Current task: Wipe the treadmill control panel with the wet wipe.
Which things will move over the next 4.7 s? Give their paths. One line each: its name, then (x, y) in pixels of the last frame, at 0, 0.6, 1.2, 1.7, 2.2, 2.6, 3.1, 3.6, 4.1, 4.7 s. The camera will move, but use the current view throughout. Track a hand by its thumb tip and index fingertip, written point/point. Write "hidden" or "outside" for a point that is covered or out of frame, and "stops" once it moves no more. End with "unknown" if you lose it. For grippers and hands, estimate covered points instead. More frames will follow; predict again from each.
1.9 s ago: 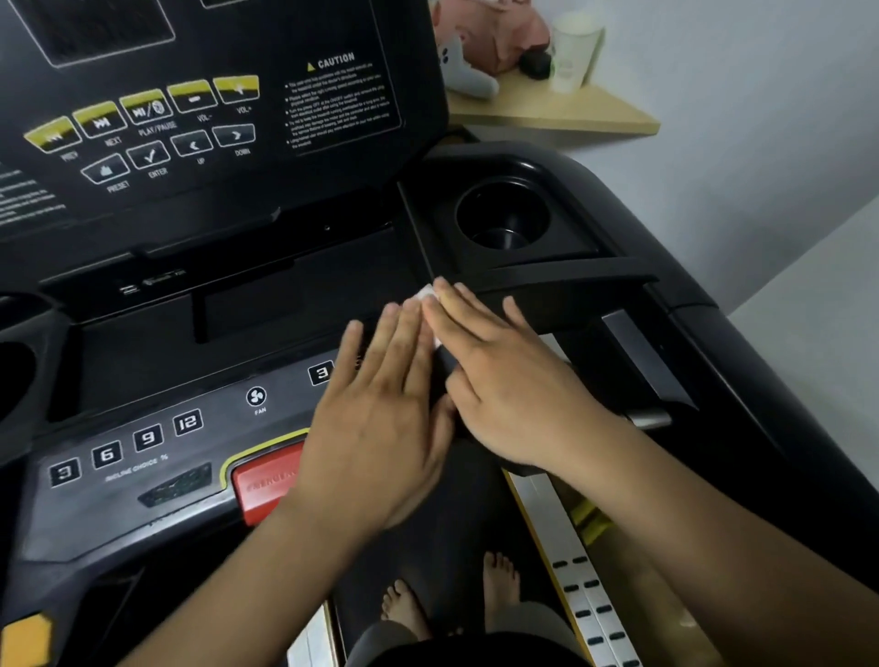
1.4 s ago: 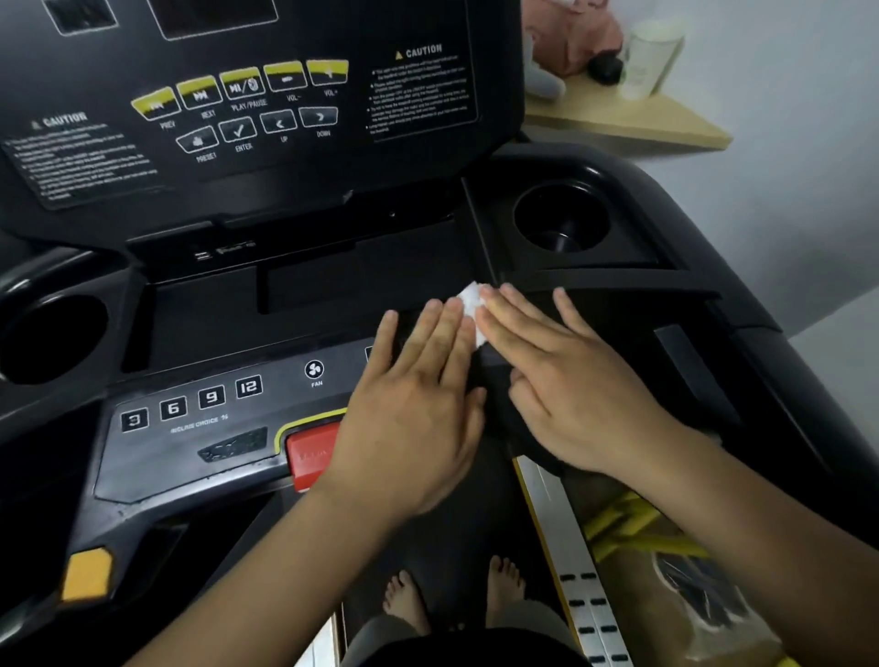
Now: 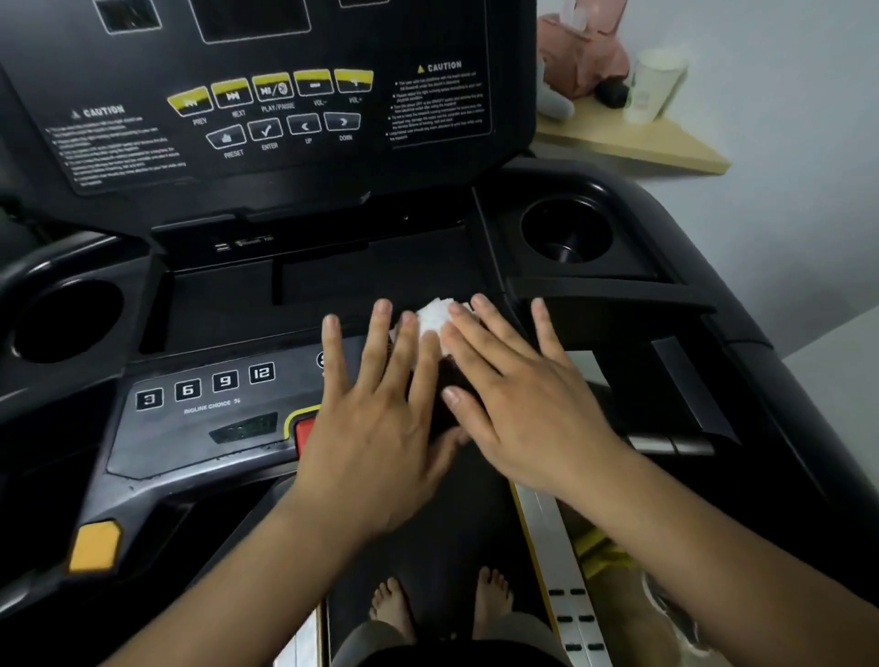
white wet wipe: (435, 319) (442, 356) (411, 331) (368, 316) (318, 341) (270, 344) (244, 391) (141, 399) (87, 419) (104, 430)
left hand: (460, 415)/(419, 329) (458, 464)/(431, 381) (454, 430)/(421, 348) (381, 400)/(359, 335) (340, 440)/(324, 374) (287, 433)/(285, 373) (256, 456)/(252, 421) (171, 463)/(166, 415) (144, 477)/(126, 429) (102, 523)/(119, 437)
right hand: (449, 386)/(450, 321) (435, 443)/(427, 378) (435, 391)/(434, 331) (366, 389)/(370, 324) (314, 421)/(320, 357) (252, 429)/(271, 360) (195, 492)/(243, 415) (117, 500)/(142, 412) (86, 511)/(100, 432) (117, 517)/(141, 445)

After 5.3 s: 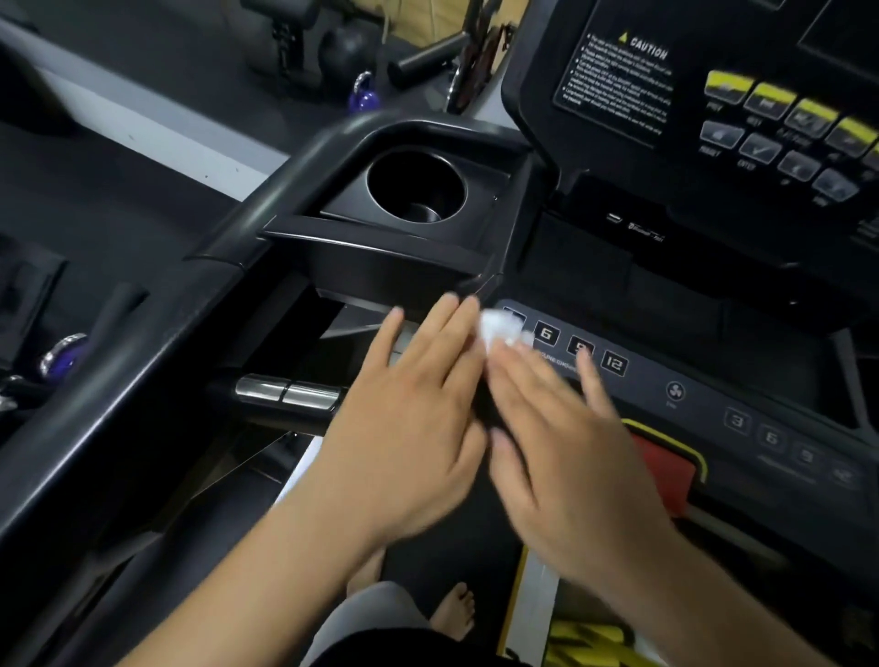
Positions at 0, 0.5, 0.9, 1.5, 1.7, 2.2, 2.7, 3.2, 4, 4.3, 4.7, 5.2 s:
white wet wipe: (500, 329) (467, 350) (458, 355) (471, 349) (505, 286) (506, 290) (525, 297) (586, 325) (448, 370) (428, 322) (409, 355) (508, 272)
left hand: (472, 416)/(483, 341) (434, 400)/(452, 352) (433, 443)/(448, 395) (462, 428)/(454, 376) (495, 355)/(497, 281) (492, 366)/(502, 311) (522, 383)/(523, 296) (576, 421)/(574, 336) (423, 493)/(437, 404) (432, 426)/(460, 333) (429, 489)/(417, 379) (525, 373)/(506, 273)
right hand: (496, 428)/(487, 358) (473, 469)/(461, 378) (487, 469)/(460, 380) (487, 479)/(475, 395) (519, 394)/(503, 325) (529, 390)/(503, 310) (536, 394)/(524, 325) (599, 437)/(588, 358) (484, 502)/(457, 400) (473, 415)/(436, 327) (463, 442)/(436, 368) (544, 383)/(535, 312)

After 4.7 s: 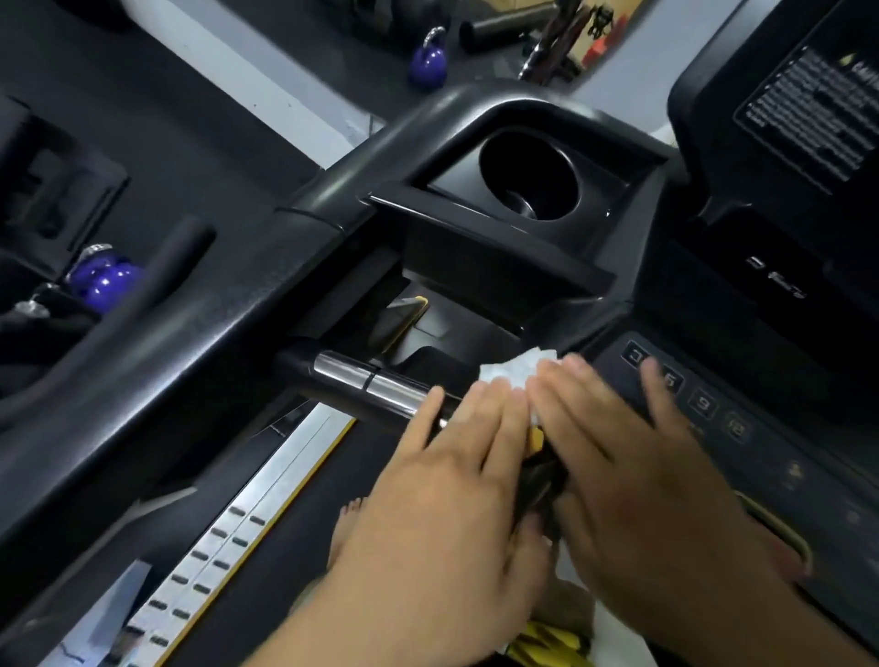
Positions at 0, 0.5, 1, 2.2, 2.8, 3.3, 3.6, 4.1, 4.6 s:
white wet wipe: (518, 371) (648, 304) (776, 409) outside outside (818, 461) (622, 366) (696, 441) (545, 411)
left hand: (531, 531)/(520, 399) (652, 423)/(648, 305) (720, 528)/(784, 426) (855, 642)/outside (827, 620)/outside (726, 594)/(787, 491) (566, 524)/(592, 403) (621, 579)/(681, 477) (496, 571)/(525, 458)
right hand: (568, 484)/(540, 391) (664, 435)/(658, 351) (782, 521)/(764, 444) (863, 626)/(865, 547) (864, 620)/(869, 528) (822, 566)/(808, 474) (585, 462)/(633, 362) (690, 571)/(700, 469) (545, 573)/(552, 447)

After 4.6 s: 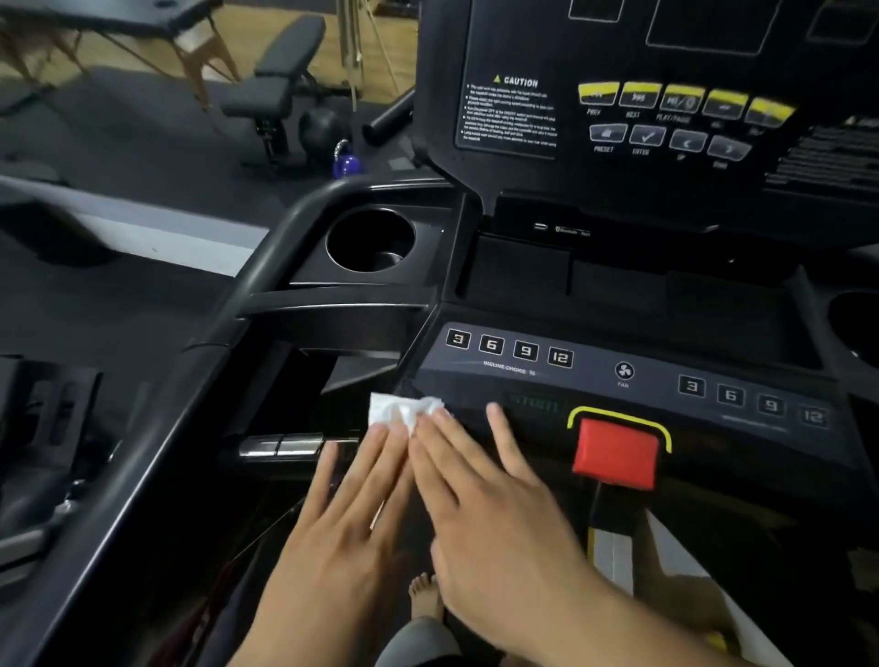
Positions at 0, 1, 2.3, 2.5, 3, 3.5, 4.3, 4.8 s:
white wet wipe: (404, 411) (580, 343) (446, 362) (414, 346) (397, 380) (520, 322) (845, 461) (791, 467)
left hand: (408, 554)/(410, 454) (565, 458)/(579, 367) (439, 481)/(437, 395) (427, 460)/(413, 371) (431, 474)/(410, 398) (561, 416)/(539, 316) (851, 596)/outside (806, 588)/(795, 483)
right hand: (439, 538)/(418, 436) (607, 418)/(597, 338) (455, 456)/(449, 368) (437, 418)/(419, 339) (435, 483)/(416, 404) (564, 405)/(543, 338) (825, 597)/(858, 493) (799, 588)/(809, 491)

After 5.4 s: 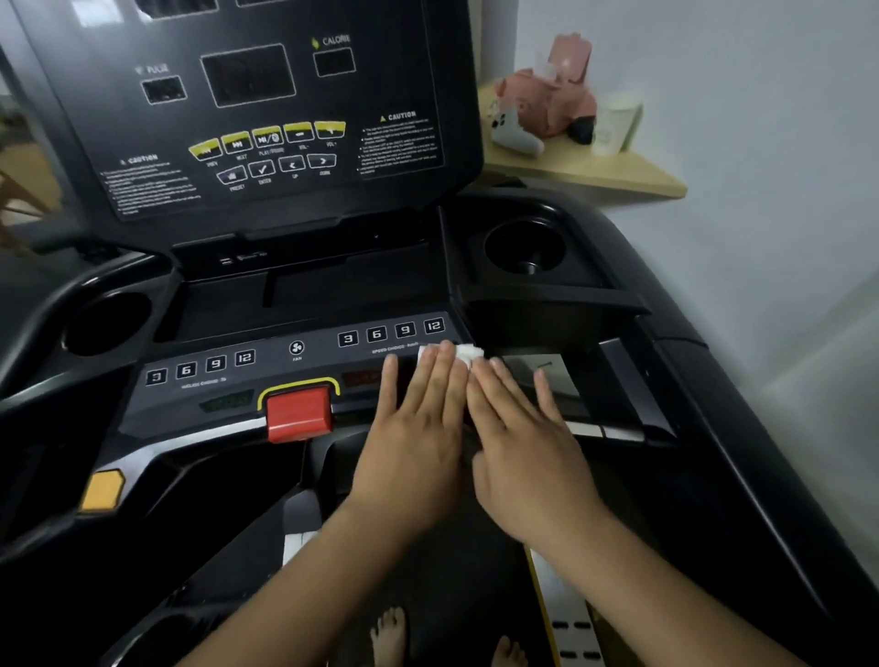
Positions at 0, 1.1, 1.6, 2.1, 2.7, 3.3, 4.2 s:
white wet wipe: (457, 356) (108, 442) (108, 354) (134, 417) (380, 312) (381, 368) (76, 484)
left hand: (464, 439)/(453, 358) (154, 561)/(116, 468) (170, 445)/(116, 347) (160, 526)/(126, 427) (397, 416)/(383, 307) (355, 412)/(371, 382) (59, 500)/(83, 494)
right hand: (474, 445)/(469, 365) (111, 533)/(87, 450) (153, 411)/(106, 343) (176, 504)/(141, 436) (406, 371)/(389, 310) (394, 445)/(385, 373) (86, 546)/(64, 475)

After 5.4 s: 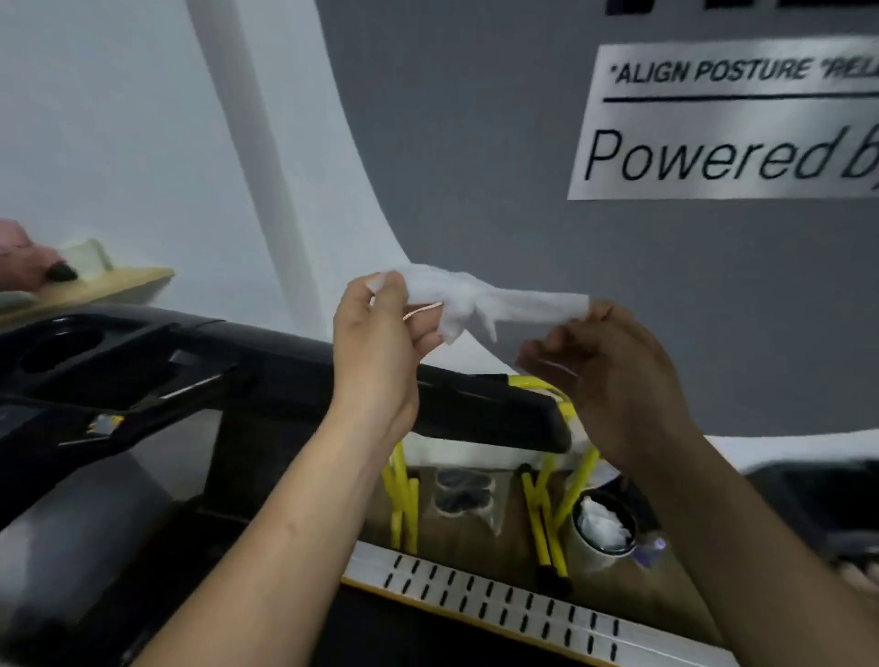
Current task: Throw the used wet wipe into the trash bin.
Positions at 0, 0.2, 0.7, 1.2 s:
white wet wipe: (470, 300) (682, 345) outside (793, 417)
left hand: (394, 280)/(411, 279) (634, 306)/(638, 315) outside (801, 382)/(791, 391)
right hand: (567, 326)/(563, 328) (782, 337)/(753, 324) outside (841, 421)/(837, 406)

